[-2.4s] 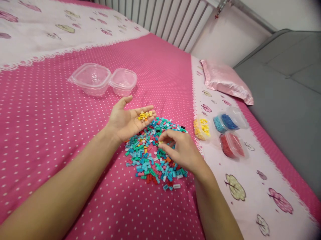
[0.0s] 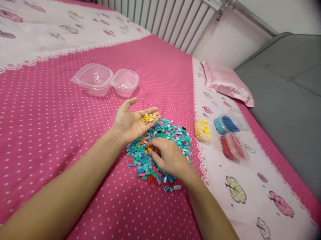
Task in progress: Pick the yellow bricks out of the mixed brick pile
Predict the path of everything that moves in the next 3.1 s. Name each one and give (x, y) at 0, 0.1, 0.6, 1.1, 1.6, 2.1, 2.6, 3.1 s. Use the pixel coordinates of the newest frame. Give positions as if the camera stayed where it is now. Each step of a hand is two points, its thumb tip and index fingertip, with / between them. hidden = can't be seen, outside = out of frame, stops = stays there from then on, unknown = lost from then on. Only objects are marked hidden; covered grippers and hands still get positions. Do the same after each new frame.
handful of yellow bricks: (149, 118) (149, 118) (150, 118) (158, 126) (161, 129) (158, 122) (217, 120) (218, 130)
small yellow brick: (149, 149) (149, 151) (149, 150) (168, 128) (206, 125) hidden hidden hidden
left hand: (138, 100)/(155, 105) (138, 100)/(155, 105) (139, 100)/(156, 106) (148, 108)/(167, 117) (160, 123)/(170, 123) (159, 115)/(168, 115) (219, 108)/(228, 113) (248, 105)/(241, 112)
right hand: (151, 152)/(147, 151) (149, 153)/(146, 152) (148, 153)/(146, 151) (170, 131)/(166, 125) (200, 124)/(200, 115) (211, 162)/(205, 159) (212, 161)/(206, 158) (214, 161)/(206, 158)

